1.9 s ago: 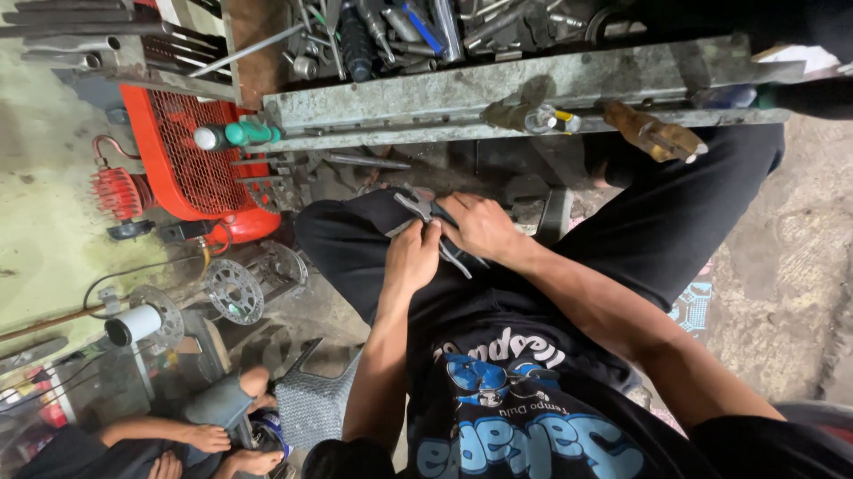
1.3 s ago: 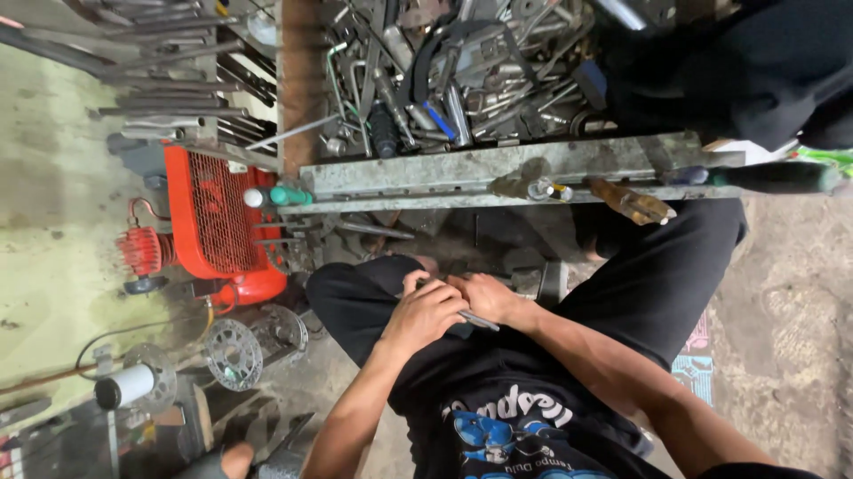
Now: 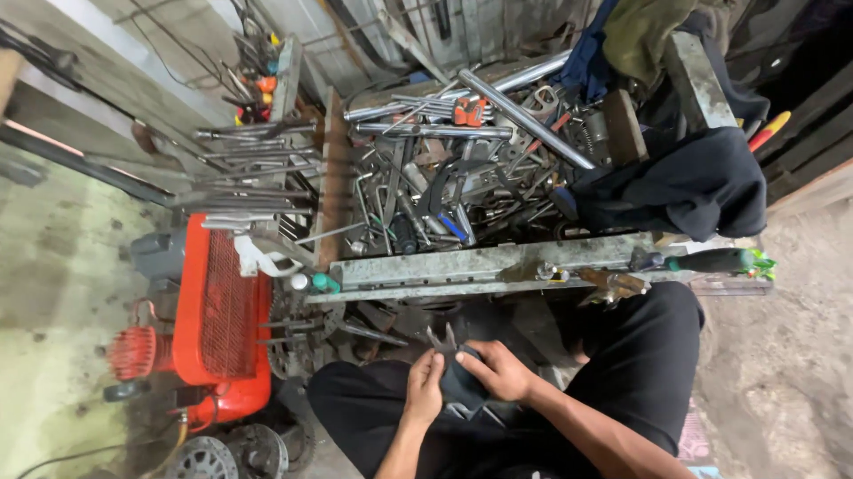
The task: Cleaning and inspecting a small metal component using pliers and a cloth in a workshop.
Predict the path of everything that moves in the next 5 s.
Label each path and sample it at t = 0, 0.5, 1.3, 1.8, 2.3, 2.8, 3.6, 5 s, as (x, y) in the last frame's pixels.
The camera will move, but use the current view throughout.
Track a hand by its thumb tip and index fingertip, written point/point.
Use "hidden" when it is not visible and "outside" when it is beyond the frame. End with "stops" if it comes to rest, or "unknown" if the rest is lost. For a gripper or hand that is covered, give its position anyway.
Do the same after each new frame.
steel combination pliers: (445, 354) (442, 350) (427, 336) (428, 345) (425, 347) (435, 355) (443, 370) hidden
dark blue-gray cloth: (462, 382) (480, 387) (479, 380) (491, 393) (498, 355) (459, 333) (460, 352) (401, 345)
left hand: (439, 354)/(455, 354) (431, 353)/(441, 369) (413, 340)/(427, 357) (409, 350)/(433, 337) (431, 358)/(419, 366) (438, 363)/(432, 369) (446, 379)/(433, 390) (420, 370)/(405, 353)
right hand: (459, 358)/(461, 364) (476, 369)/(474, 374) (470, 361)/(482, 365) (483, 381)/(494, 372) (507, 336)/(490, 328) (448, 340)/(458, 309) (459, 373)/(440, 344) (373, 413)/(356, 376)

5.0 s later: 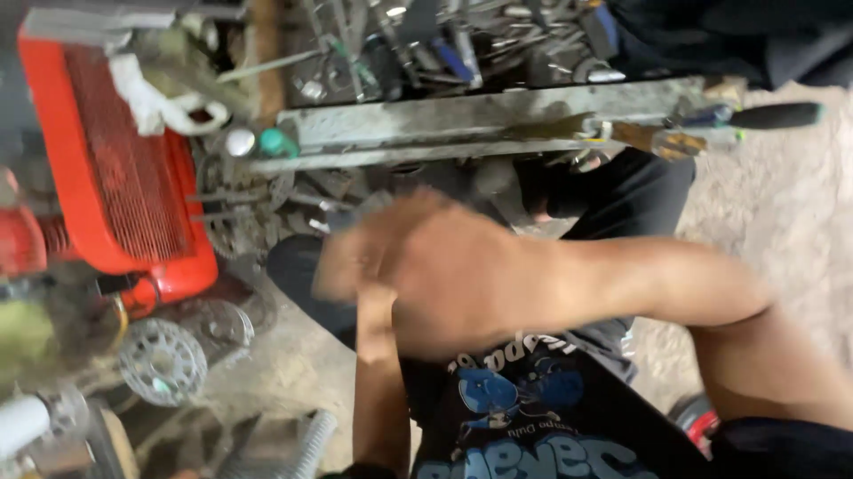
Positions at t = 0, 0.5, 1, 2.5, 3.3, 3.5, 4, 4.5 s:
steel combination pliers: hidden (398, 253) (390, 253) (467, 243) (491, 255) (490, 244) (487, 263) (485, 256)
dark blue-gray cloth: (363, 216) (406, 235) (396, 227) (496, 228) (503, 229) (511, 213) (500, 236) (501, 223)
left hand: (388, 243)/(367, 224) (412, 245)/(399, 241) (398, 241)/(388, 249) (464, 243)/(472, 263) (482, 256)/(478, 262) (499, 271)/(468, 251) (473, 272)/(495, 297) (491, 290)/(475, 262)

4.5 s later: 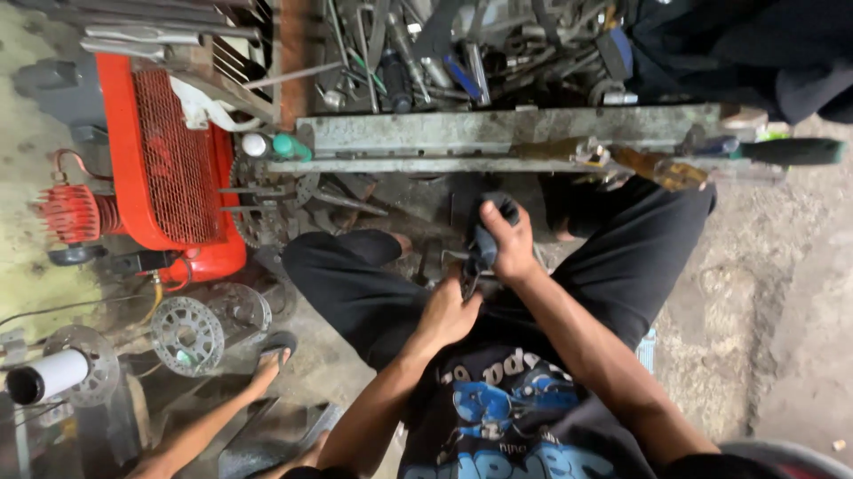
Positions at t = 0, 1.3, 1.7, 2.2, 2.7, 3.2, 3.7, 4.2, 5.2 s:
steel combination pliers: (476, 262) (472, 259) (480, 267) (482, 270) (487, 277) (485, 260) (453, 256) (458, 262) (463, 266)
dark blue-gray cloth: (490, 230) (496, 252) (494, 255) (488, 236) (493, 250) (510, 221) (463, 268) (470, 265) (476, 268)
left hand: (481, 296)/(469, 267) (469, 295)/(483, 304) (487, 294)/(494, 296) (489, 320)/(482, 299) (479, 323)/(499, 312) (486, 277)/(478, 284) (457, 281)/(443, 272) (453, 276)/(462, 303) (443, 281)/(465, 312)
right hand: (487, 208)/(481, 219) (517, 202)/(459, 217) (510, 208)/(484, 222) (480, 243)/(479, 228) (507, 253)/(482, 231) (512, 212)/(502, 207) (458, 264)/(463, 242) (463, 253)/(469, 235) (485, 221)/(471, 236)

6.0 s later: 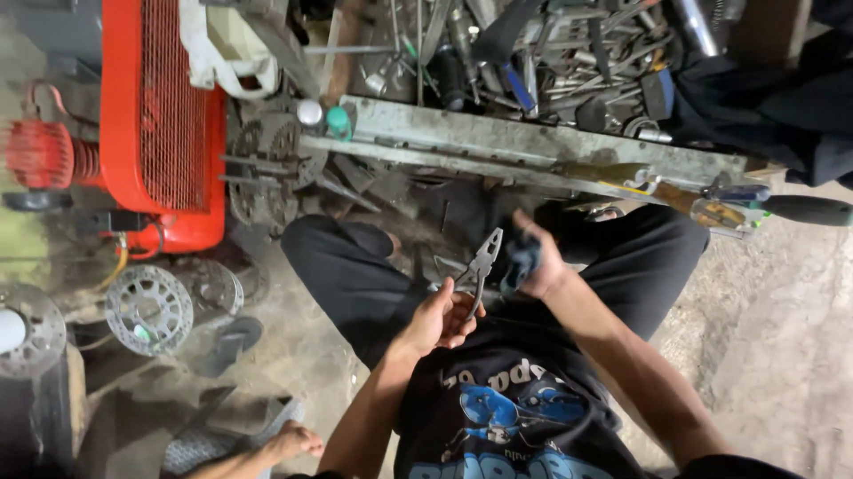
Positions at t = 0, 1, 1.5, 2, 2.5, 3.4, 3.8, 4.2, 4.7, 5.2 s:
steel combination pliers: (480, 270) (500, 274) (478, 283) (468, 276) (472, 259) (448, 261) (449, 259) (451, 268) (467, 258) (462, 256)
dark blue-gray cloth: (517, 258) (518, 250) (513, 244) (504, 248) (514, 230) (474, 251) (480, 256) (510, 235) (520, 230) (519, 236)
left hand: (445, 277)/(478, 317) (471, 270)/(505, 312) (455, 282)/(469, 314) (440, 274)/(469, 307) (447, 277)/(468, 306) (448, 279)/(431, 266) (438, 282)/(422, 265) (451, 287)/(438, 285) (465, 273)/(453, 281) (470, 270)/(434, 258)
right hand: (525, 211)/(506, 227) (547, 210)/(502, 219) (515, 216)/(517, 213) (490, 247)/(498, 230) (503, 226)/(516, 212) (467, 257)/(479, 238) (466, 261)/(481, 241) (507, 216)/(514, 217) (539, 196)/(517, 204) (541, 211)/(516, 216)

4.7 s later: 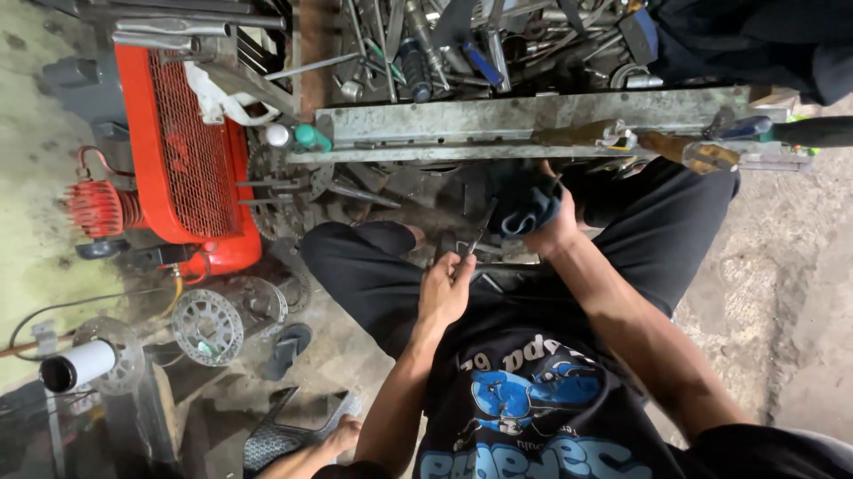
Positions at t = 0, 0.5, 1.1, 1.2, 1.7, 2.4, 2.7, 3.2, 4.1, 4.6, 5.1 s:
steel combination pliers: (473, 242) (467, 242) (459, 265) (458, 268) (462, 264) (463, 264) (468, 274) (456, 272) (456, 266) (459, 261) (462, 261)
dark blue-gray cloth: (524, 205) (524, 212) (471, 262) (462, 255) (468, 252) (481, 251) (482, 264) (535, 212) (506, 219) (492, 235) (481, 240)
left hand: (471, 258)/(464, 267) (477, 255)/(439, 248) (463, 273)/(443, 253) (464, 273)/(442, 253) (463, 262)/(443, 246) (469, 277)/(447, 271) (466, 292)/(448, 300) (445, 289)/(455, 279) (455, 286)/(469, 281) (457, 285)/(469, 287) (469, 283)/(464, 278)
right hand: (538, 166)/(515, 179) (543, 181)/(517, 191) (470, 250)/(459, 229) (466, 259)/(453, 236) (467, 262)/(458, 226) (490, 259)/(476, 241) (481, 285)/(470, 253) (516, 211)/(538, 189) (497, 215)/(501, 200) (485, 253)/(479, 199) (469, 256)/(468, 210)

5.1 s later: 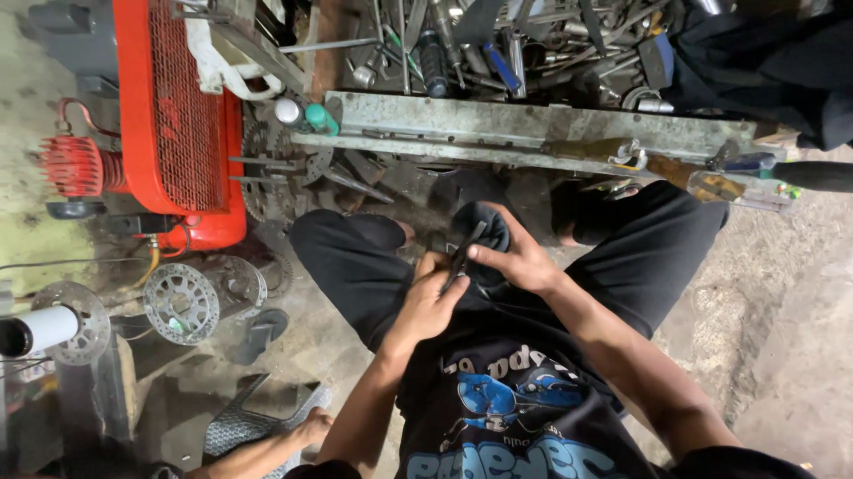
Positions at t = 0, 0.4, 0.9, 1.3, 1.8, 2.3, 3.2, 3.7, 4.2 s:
steel combination pliers: (461, 259) (518, 219) (495, 232) (494, 229) (490, 219) (470, 233) (444, 242) (416, 223) (458, 231)
dark blue-gray cloth: (482, 241) (518, 212) (504, 217) (503, 214) (490, 210) (486, 224) (476, 221) (467, 235) (478, 228)
left hand: (466, 282)/(461, 277) (592, 317)/(573, 298) outside/(833, 368) unknown
right hand: (469, 256)/(473, 209) (507, 213)/(505, 203) (495, 209)/(490, 192) (494, 209)/(489, 194) (482, 215)/(481, 202) (480, 221)/(482, 195) (474, 229)/(476, 199) (468, 245)/(461, 218) (487, 214)/(477, 210)

